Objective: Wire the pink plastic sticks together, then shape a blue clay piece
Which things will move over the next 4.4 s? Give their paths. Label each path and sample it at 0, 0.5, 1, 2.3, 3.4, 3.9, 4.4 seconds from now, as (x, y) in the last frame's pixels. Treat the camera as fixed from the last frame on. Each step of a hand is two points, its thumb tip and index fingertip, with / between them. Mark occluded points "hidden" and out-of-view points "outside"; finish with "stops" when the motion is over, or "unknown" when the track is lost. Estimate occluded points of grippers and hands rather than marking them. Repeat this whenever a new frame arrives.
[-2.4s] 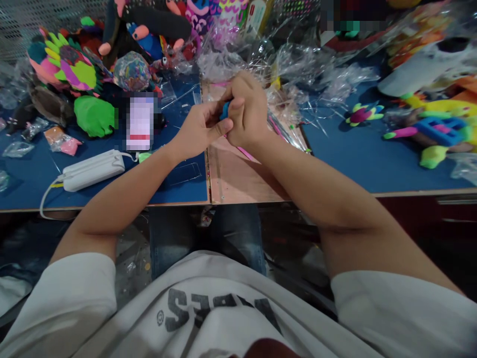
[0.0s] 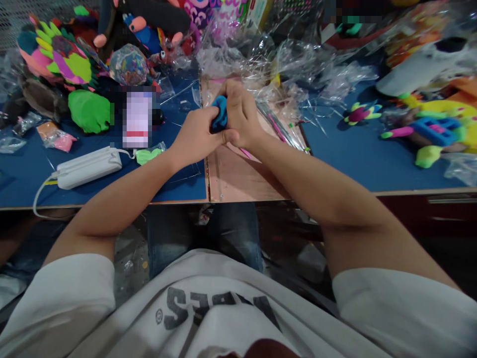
large blue clay lump: (219, 113) (238, 92) (220, 117) (234, 92) (228, 122) (249, 86) (236, 109)
left hand: (249, 134)/(219, 133) (215, 79)/(217, 107) (242, 119)/(227, 134) (220, 115)/(222, 105) unknown
right hand: (235, 85)/(220, 107) (261, 40)/(267, 72) (226, 83)/(220, 115) unknown

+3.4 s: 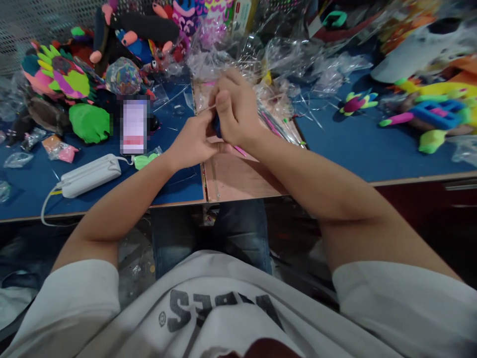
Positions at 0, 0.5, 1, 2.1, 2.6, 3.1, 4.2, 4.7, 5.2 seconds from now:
large blue clay lump: (217, 124) (235, 89) (225, 111) (215, 114) (226, 100) (211, 105) (216, 98) (207, 110) (227, 82)
right hand: (222, 87)/(213, 110) (221, 43)/(221, 71) (272, 31)/(260, 81) (234, 76)/(217, 95) (290, 19)/(268, 71) (235, 87)/(201, 75) (220, 85)/(230, 92) unknown

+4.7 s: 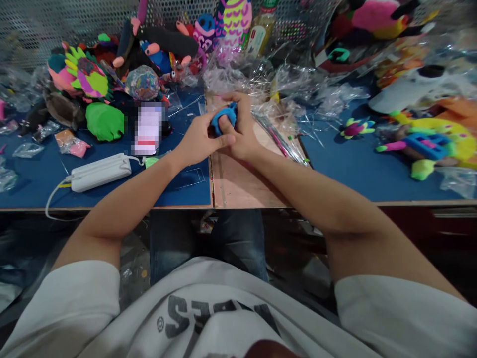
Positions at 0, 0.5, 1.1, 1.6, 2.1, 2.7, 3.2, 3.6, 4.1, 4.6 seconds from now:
large blue clay lump: (223, 119) (245, 96) (233, 114) (228, 110) (238, 107) (228, 120) (229, 113) (238, 107) (221, 126) (238, 114)
left hand: (234, 130)/(229, 124) (207, 95)/(214, 107) (234, 127)/(227, 128) (237, 127)/(230, 122) (227, 111)/(222, 122) (231, 125)/(225, 136) (235, 118)/(228, 131) (226, 122)/(225, 124) (239, 132)/(227, 138) (229, 113)/(234, 114)

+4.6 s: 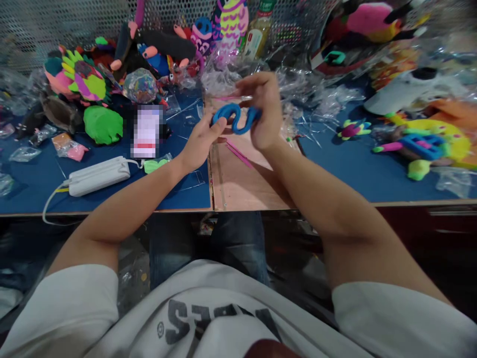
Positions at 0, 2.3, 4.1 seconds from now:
large blue clay lump: (236, 117) (199, 271) (191, 256)
left hand: (226, 117)/(232, 118) (168, 278)/(175, 198) (209, 263)/(202, 270)
right hand: (267, 93)/(240, 89) (235, 245)/(228, 196) unknown

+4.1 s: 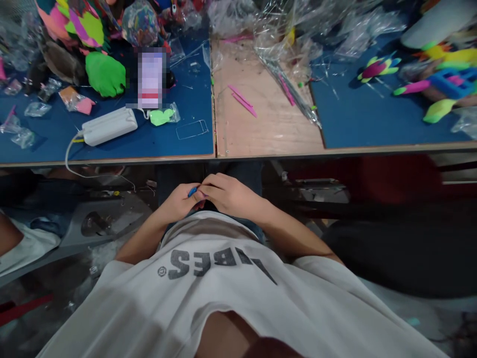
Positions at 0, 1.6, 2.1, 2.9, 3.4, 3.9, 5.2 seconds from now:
large blue clay lump: (193, 191) (192, 195) (185, 192) (172, 186) hidden hidden hidden

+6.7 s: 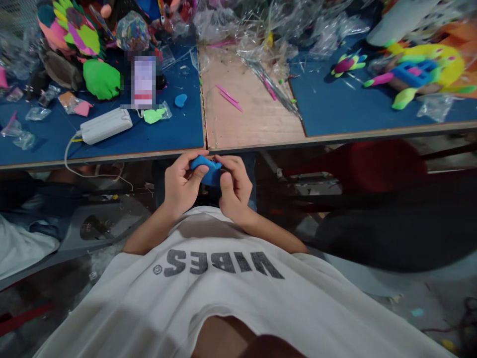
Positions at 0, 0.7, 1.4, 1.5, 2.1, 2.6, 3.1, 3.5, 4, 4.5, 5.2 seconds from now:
large blue clay lump: (207, 170) (204, 179) (200, 168) (200, 169) (212, 173) (221, 178) (220, 176) (215, 176) (210, 182) (210, 187) (204, 189)
left hand: (213, 170)/(208, 153) (213, 186)/(208, 171) (201, 179)/(195, 153) (202, 179)/(194, 156) (216, 192)/(210, 173) (212, 198)/(206, 166) (224, 201)/(207, 158) (211, 186)/(207, 165) (206, 186)/(199, 172) (210, 190)/(210, 179) (201, 181)/(209, 177)
right hand: (222, 178)/(213, 160) (209, 179)/(207, 171) (211, 173)/(207, 172) (210, 173)/(206, 173) (213, 182)/(211, 162) (244, 151)/(206, 154) (244, 153)/(197, 161) (242, 159)/(196, 153) (222, 175)/(205, 178) (205, 179)/(202, 177) (206, 182)/(203, 178)

